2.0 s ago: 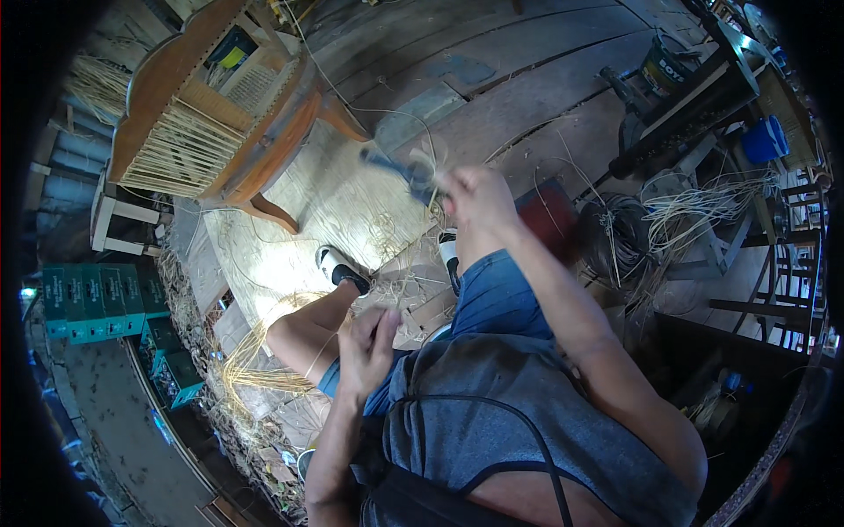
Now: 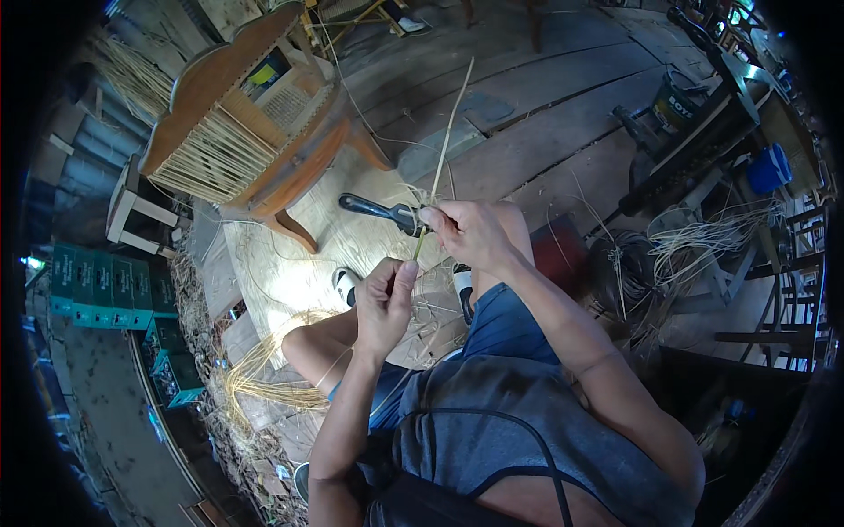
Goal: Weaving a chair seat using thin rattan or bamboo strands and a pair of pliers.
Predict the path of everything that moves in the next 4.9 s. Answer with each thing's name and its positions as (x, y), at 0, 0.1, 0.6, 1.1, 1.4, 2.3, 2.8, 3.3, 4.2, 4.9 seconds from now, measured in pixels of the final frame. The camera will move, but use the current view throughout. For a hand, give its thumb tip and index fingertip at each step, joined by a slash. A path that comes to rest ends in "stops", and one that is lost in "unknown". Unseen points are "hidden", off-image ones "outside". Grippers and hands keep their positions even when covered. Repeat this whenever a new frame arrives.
black metal spokeshave: (406, 219) (429, 175) (500, 52) (365, 276) (429, 202) (446, 243) (445, 254) (388, 248) (448, 253) (410, 265)
thin rattan strand: (422, 237) (429, 238) (441, 255) (428, 356) (343, 295) (102, 356) (242, 253) (242, 253) hidden hidden
thin rattan strand: hidden hidden hidden hidden hidden hidden hidden hidden (364, 342) (314, 357)
left hand: (412, 265)/(413, 283) (403, 299)/(403, 312) (308, 483)/(313, 488) (380, 312)/(382, 308) (256, 361)/(260, 358) (68, 258)/(67, 264) (295, 265)/(287, 267) (364, 269)/(377, 251) (372, 341)/(367, 339) (327, 363)/(327, 357)
right hand: (429, 214)/(438, 226) (446, 169)/(454, 186) (511, 50)/(509, 67) (386, 262)/(393, 280) (437, 196)/(440, 217) (452, 232)/(457, 248) (445, 245)/(454, 259) (399, 238)/(390, 256) (454, 242)/(455, 255) (413, 254)/(409, 273)

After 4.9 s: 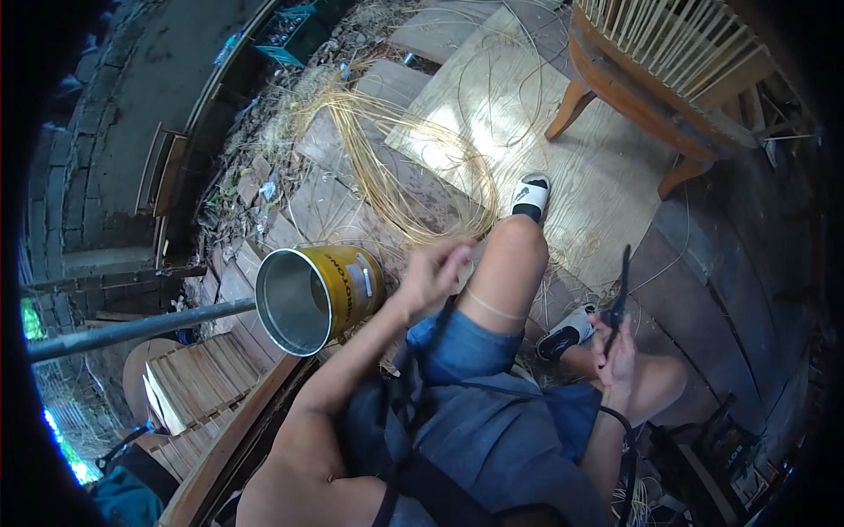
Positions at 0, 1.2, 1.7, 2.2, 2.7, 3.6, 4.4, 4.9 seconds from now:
black metal spokeshave: (616, 314) (697, 391) (686, 395) (750, 398) (727, 510) (789, 399) (764, 441) hidden
thin rattan strand: (464, 235) (670, 321) (669, 389) (674, 404) (747, 459) (741, 377) (788, 391) (759, 425)
left hand: (468, 260)/(472, 251) (643, 336)/(647, 330) (649, 392)/(658, 382) (621, 392)/(613, 394) (716, 407)/(731, 387) (705, 347)/(694, 341) (769, 380)/(760, 378) (705, 373)/(695, 366)
right hand: (629, 316)/(606, 314) (706, 411)/(699, 387) (700, 421)/(683, 402) (750, 420)/(741, 395) (744, 506)/(740, 493) (780, 422)/(778, 399) (762, 459)/(765, 436) unknown

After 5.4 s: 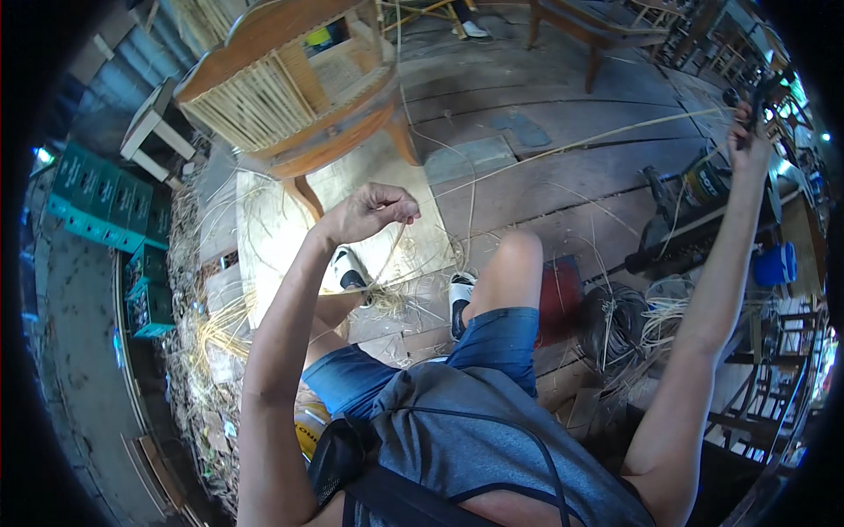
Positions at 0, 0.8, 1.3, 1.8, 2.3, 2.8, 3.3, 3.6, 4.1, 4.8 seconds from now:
black metal spokeshave: (762, 95) (669, 87) (689, 64) (698, 81) (461, 290) (406, 308) (399, 306) (414, 273) (458, 229) (461, 255)
thin rattan strand: (567, 148) (580, 138) (486, 171) (467, 189) (430, 257) (425, 305) (426, 295) (418, 302) (424, 309) (473, 272)
left hand: (413, 211)/(413, 218) (509, 171)/(518, 169) (321, 268)/(323, 269) (287, 296)/(288, 294) (418, 283)/(424, 279) (417, 322)/(410, 313) (409, 326)/(407, 335) (389, 351)/(388, 358) (339, 420)/(339, 429) (457, 288)/(449, 291)
right hand: (760, 116)/(747, 102) (691, 93)/(665, 94) (696, 87)/(677, 82) (702, 94)/(689, 89) (474, 291)/(477, 292) (423, 311)/(430, 320) (416, 308)/(425, 316) (437, 269)/(438, 287) (471, 232)/(465, 252) (483, 261)/(478, 277)

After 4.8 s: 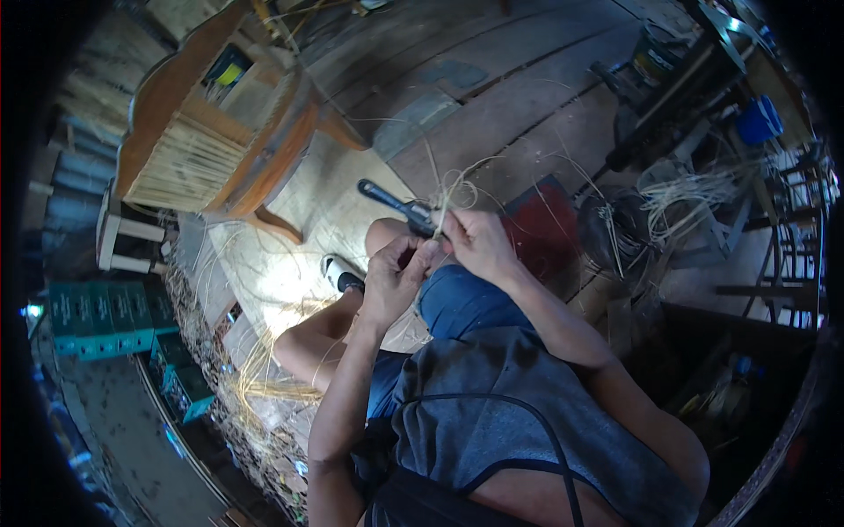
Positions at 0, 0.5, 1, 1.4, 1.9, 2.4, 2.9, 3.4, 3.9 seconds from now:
black metal spokeshave: (419, 216) (453, 163) (430, 136) (383, 237) (438, 130) (386, 226) (459, 116) (386, 207) (418, 136)
thin rattan strand: (439, 228) (438, 235) (408, 227) (405, 232) (406, 255) (411, 228) (417, 243) (410, 210) (398, 245)
left hand: (428, 250)/(424, 256) (391, 323)/(388, 332) (301, 447)/(289, 436) (394, 263)/(396, 280) (348, 398)/(354, 406) (401, 247)/(405, 262) (357, 376)/(357, 393) (399, 233)/(403, 244) (361, 354)/(362, 364)
right hand: (443, 213)/(447, 230) (473, 162)/(471, 178) (454, 130)/(457, 148) (405, 235)/(415, 244) (452, 131)/(456, 153) (408, 229)/(416, 234) (470, 122)/(471, 144) (416, 205)/(422, 213) (438, 130)/(438, 148)

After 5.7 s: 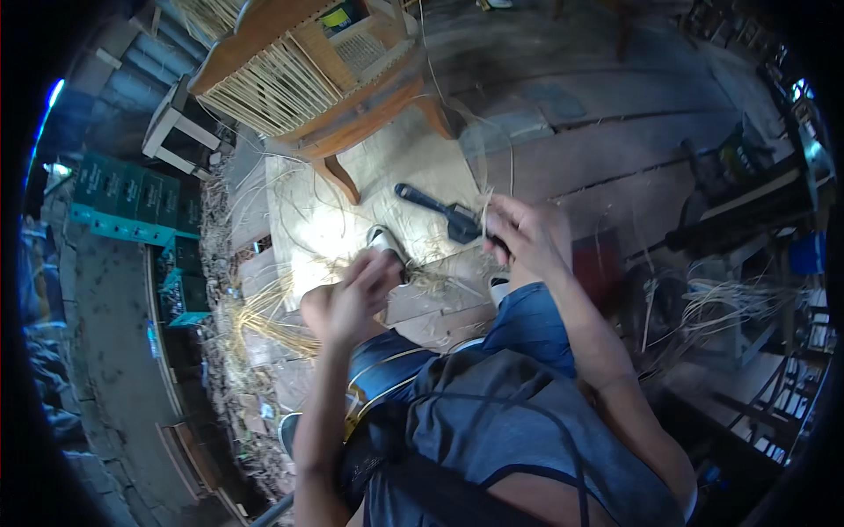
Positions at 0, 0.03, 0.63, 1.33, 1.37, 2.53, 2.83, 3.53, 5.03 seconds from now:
black metal spokeshave: (460, 223) (459, 237) (526, 264) (444, 280) (432, 282) (470, 252) (578, 119) (486, 233) (538, 134)
thin rattan strand: (485, 217) (483, 225) (370, 390) (340, 308) (340, 308) (425, 243) (459, 211) (462, 254) (454, 252)
left hand: (378, 265)/(386, 262) (395, 258)/(404, 256) (374, 214)/(379, 215) (431, 248)/(444, 262) (418, 248)/(432, 261) (406, 241)/(404, 234) (319, 283)/(330, 282) (447, 263)/(457, 268) (400, 319)/(403, 324)
right hand: (489, 211)/(480, 203) (487, 223)/(478, 209) (540, 269)/(535, 265) (535, 239)/(532, 238) (547, 226)/(544, 224) (488, 242)/(458, 260) (599, 126)/(582, 142) (516, 226)/(482, 228) (552, 135)/(526, 143)

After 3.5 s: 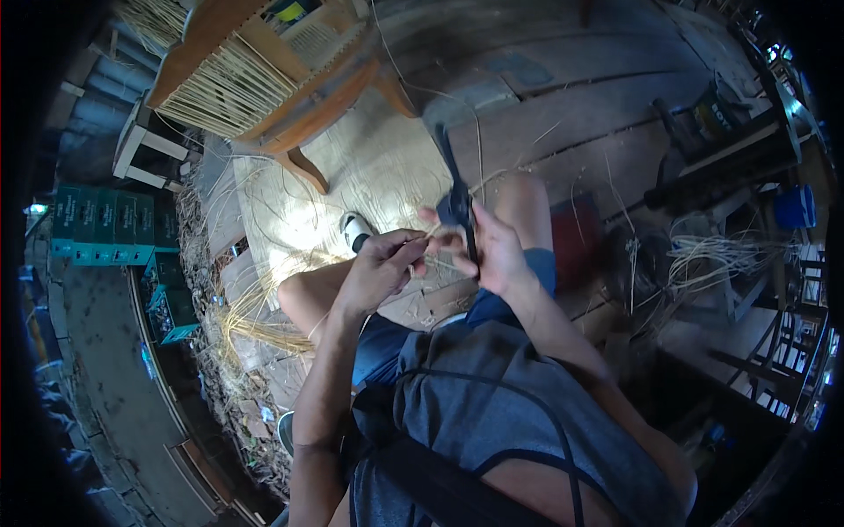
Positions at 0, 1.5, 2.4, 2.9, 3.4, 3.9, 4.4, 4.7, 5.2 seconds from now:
black metal spokeshave: (456, 206) (504, 101) (529, 88) (420, 266) (411, 281) (399, 285) (398, 288) (408, 235) (445, 136)
thin rattan strand: (434, 229) (425, 228) (369, 264) (420, 260) (431, 270) (419, 276) (421, 275) (416, 279) (405, 284)
left hand: (418, 240)/(429, 245) (378, 302)/(381, 307) (360, 295)/(365, 291) (413, 280)/(407, 272) (419, 291)/(411, 283) (408, 300)/(414, 309) (409, 307)/(409, 311) (392, 339)/(393, 339) (345, 420)/(347, 423)
right hand: (487, 196)/(452, 201) (519, 101)/(492, 111) (538, 80)/(533, 98) (432, 268)/(437, 261) (420, 281)/(436, 297) (412, 291)/(426, 292) (412, 291)/(428, 297) (429, 228)/(437, 246) (470, 127)/(469, 153)

